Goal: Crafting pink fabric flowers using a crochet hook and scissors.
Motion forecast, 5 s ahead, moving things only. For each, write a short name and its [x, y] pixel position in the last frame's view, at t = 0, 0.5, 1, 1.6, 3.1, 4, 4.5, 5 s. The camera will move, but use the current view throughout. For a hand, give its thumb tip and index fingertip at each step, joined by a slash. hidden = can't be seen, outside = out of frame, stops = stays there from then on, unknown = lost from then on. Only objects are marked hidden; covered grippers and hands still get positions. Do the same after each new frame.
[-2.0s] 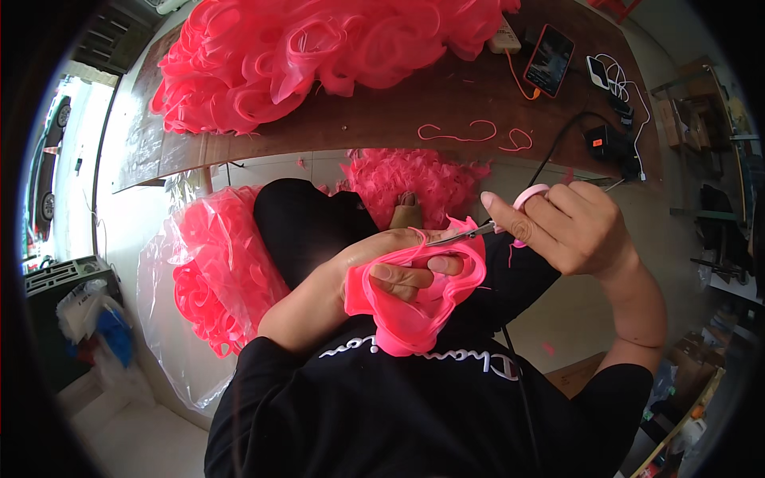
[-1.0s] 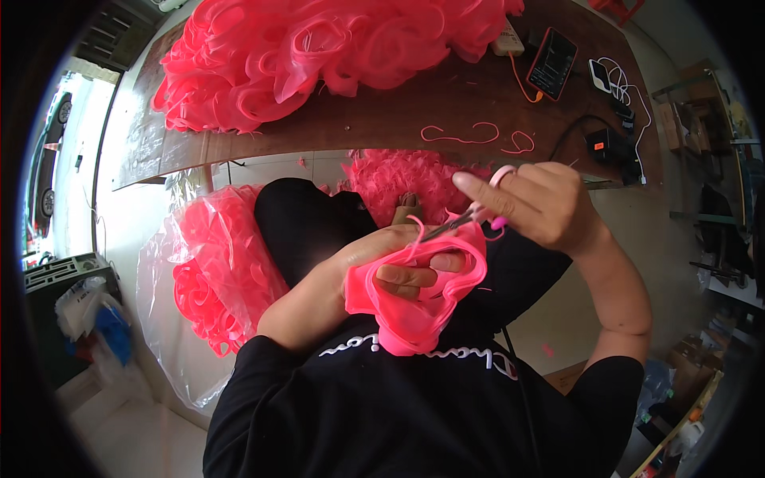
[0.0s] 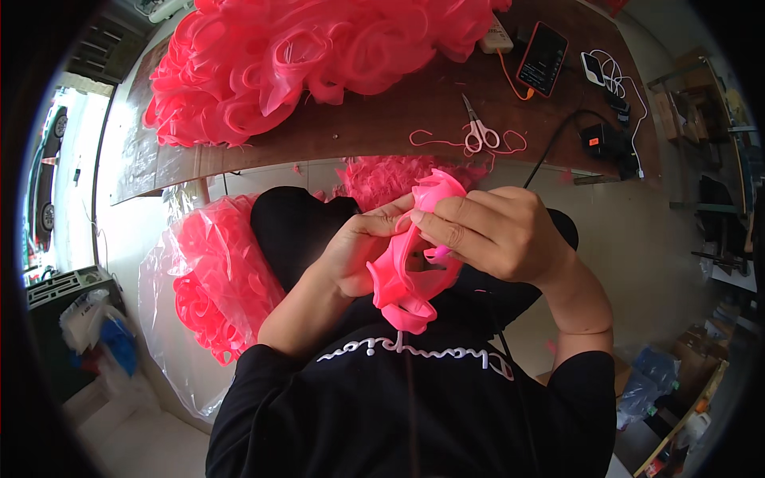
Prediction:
pink fabric flower piece: [414, 253] [416, 259] [417, 259] [406, 245] [407, 237] [422, 226] [399, 217] [342, 204]
pink crochet hook: [436, 253] [488, 289] [451, 261] [579, 273] [488, 204] [472, 213] [484, 194] [623, 182]
left hand: [399, 217]/[435, 190] [400, 202]/[437, 200] [388, 190]/[432, 184] [376, 173]/[427, 174] [367, 165]/[439, 170] [397, 195]/[414, 180] [385, 184]/[399, 191] [277, 179]/[301, 151]
right hand: [447, 237]/[425, 215] [489, 251]/[471, 241] [458, 237]/[433, 218] [570, 224]/[572, 211] [463, 201]/[478, 197] [443, 210]/[440, 205] [469, 186]/[473, 179] [614, 167]/[616, 165]

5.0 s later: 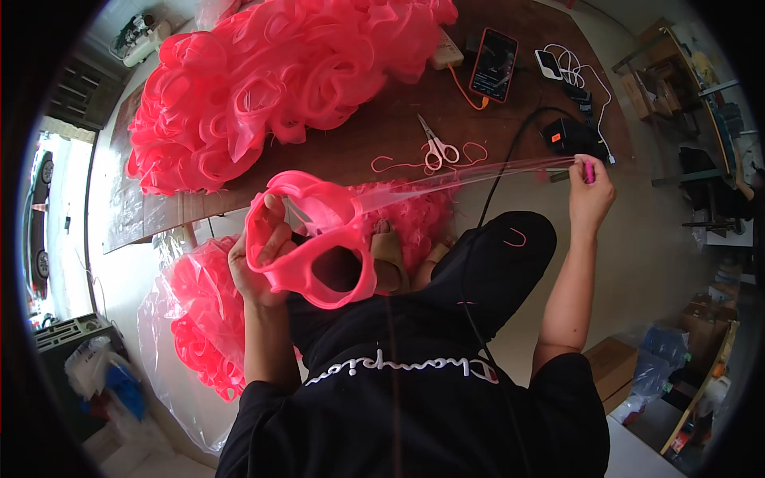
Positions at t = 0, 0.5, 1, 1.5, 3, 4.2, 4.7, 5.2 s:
pink fabric flower piece: [311, 239] [266, 251] [253, 248] [340, 238] [364, 228] [372, 249] [364, 240] [373, 243]
pink crochet hook: [589, 172] [584, 165] [569, 198] [468, 213] [436, 228] [514, 153] [435, 196] [431, 170]
left hand: [249, 222]/[267, 194] [194, 261]/[222, 207] [187, 255]/[220, 203] [304, 244]/[323, 197] [339, 236]/[361, 195] [340, 245]/[364, 211] [320, 236]/[359, 208] [323, 242]/[361, 216]
right hand: [577, 159]/[580, 157] [576, 159]/[580, 156] [543, 181]/[541, 178] [442, 206]/[439, 168] [395, 237]/[408, 214] [488, 147]/[483, 151] [414, 205]/[408, 202] [411, 173]/[407, 178]

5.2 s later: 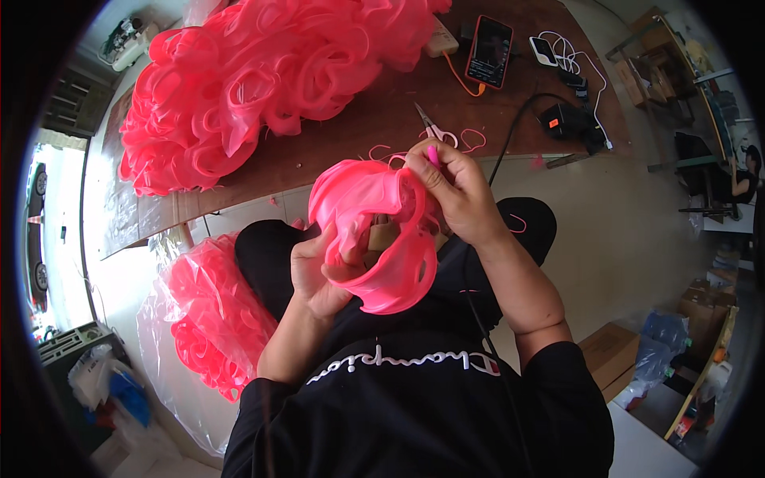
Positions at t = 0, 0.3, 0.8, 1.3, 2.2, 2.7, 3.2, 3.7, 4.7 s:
pink fabric flower piece: [375, 232] [354, 225] [324, 226] [373, 231] [389, 251] [373, 242] [368, 242] [367, 237] [383, 248]
pink crochet hook: [433, 155] [456, 148] [482, 158] [461, 184] [441, 188] [600, 117] [593, 146] [388, 232] [477, 181]
left hand: [323, 233]/[362, 205] [308, 240]/[346, 210] [296, 211]/[325, 183] [379, 245]/[383, 198] [394, 248]/[411, 234] [340, 262]/[366, 251] [351, 254]/[380, 250] [385, 265]/[389, 260] [403, 271]/[412, 249]
right hand: [413, 159]/[408, 165] [447, 143]/[441, 161] [454, 159]/[468, 165] [424, 187]/[426, 180] [439, 193]/[430, 178] [591, 106]/[592, 100] [582, 136]/[576, 130] [378, 245]/[391, 227] [455, 192]/[463, 180]

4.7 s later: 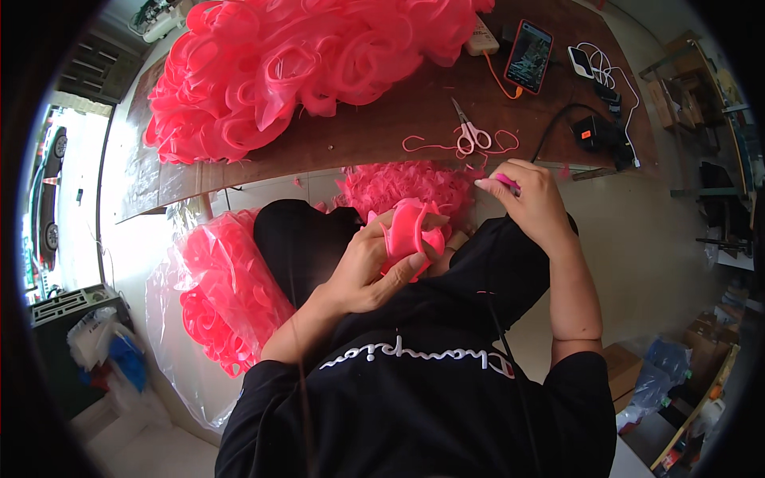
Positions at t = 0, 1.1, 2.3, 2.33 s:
pink fabric flower piece: [410, 237] [412, 238] [387, 210] [387, 213]
pink crochet hook: [507, 182] [476, 158] [506, 118] [501, 129]
left hand: [428, 262]/[439, 241] [418, 263]/[419, 243] [390, 242]/[398, 232] [392, 235]/[404, 227]
right hand: [485, 190]/[494, 179] [460, 156]/[459, 169] [495, 114]/[502, 115] [486, 128]/[491, 126]

